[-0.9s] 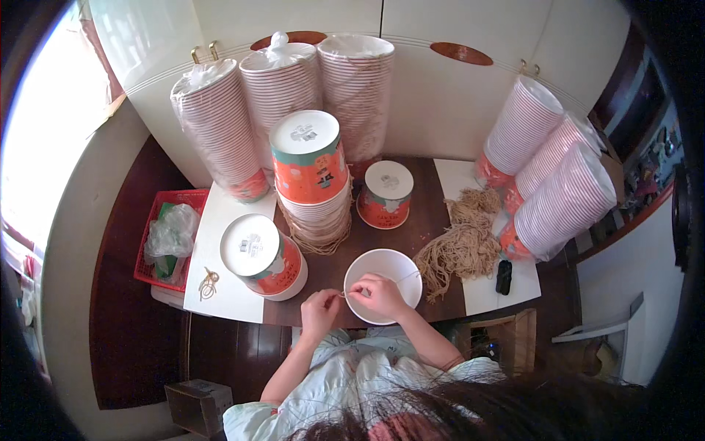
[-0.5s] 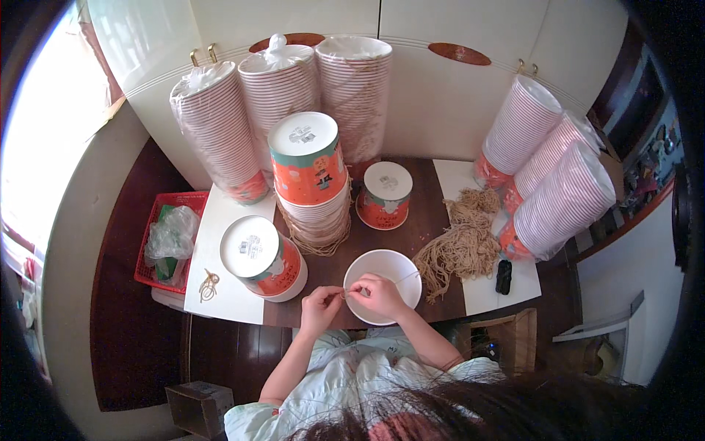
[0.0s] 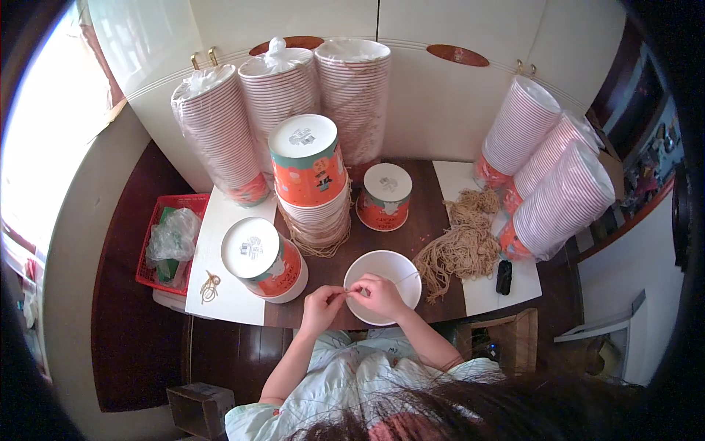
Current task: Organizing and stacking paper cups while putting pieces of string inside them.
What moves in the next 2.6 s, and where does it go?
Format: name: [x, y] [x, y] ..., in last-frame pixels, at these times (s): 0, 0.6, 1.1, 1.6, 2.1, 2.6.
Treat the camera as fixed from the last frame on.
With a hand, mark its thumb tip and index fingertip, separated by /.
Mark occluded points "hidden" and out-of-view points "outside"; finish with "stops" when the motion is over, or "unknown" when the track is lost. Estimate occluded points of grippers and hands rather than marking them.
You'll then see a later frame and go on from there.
left hand: [344, 295]/[342, 291] [340, 291]/[344, 294] [342, 296]/[344, 291] [326, 286]/[327, 288] [323, 287]/[325, 290] [330, 292]/[331, 294]

